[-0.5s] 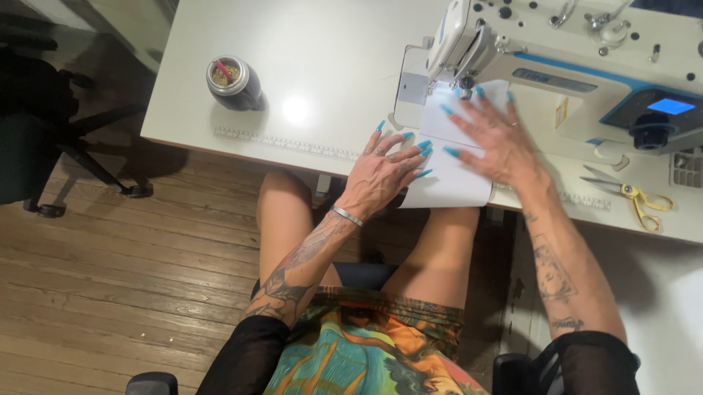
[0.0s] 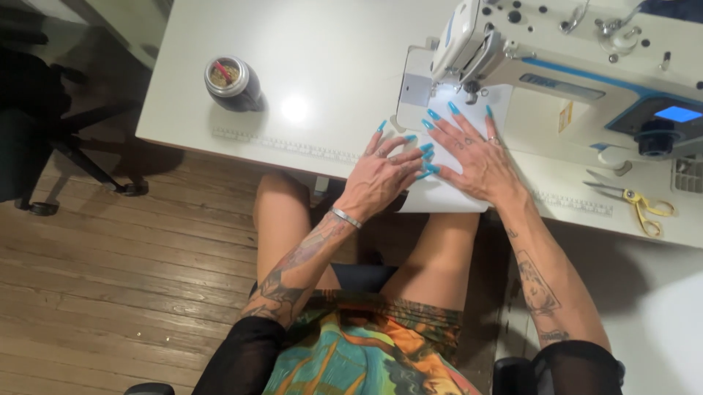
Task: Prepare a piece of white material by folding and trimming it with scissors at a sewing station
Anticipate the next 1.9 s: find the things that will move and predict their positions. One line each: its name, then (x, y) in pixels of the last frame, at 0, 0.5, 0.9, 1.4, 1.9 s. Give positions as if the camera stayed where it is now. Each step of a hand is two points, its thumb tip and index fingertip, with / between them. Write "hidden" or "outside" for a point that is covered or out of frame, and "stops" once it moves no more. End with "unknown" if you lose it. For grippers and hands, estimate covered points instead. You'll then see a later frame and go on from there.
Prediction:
left hand: (425, 172)/(426, 161) (425, 172)/(425, 162) (426, 165)/(425, 156) (426, 161)/(426, 153) (428, 155)/(430, 146)
right hand: (432, 168)/(427, 131) (431, 165)/(427, 128) (436, 158)/(430, 126) (437, 157)/(431, 122) (458, 149)/(455, 114)

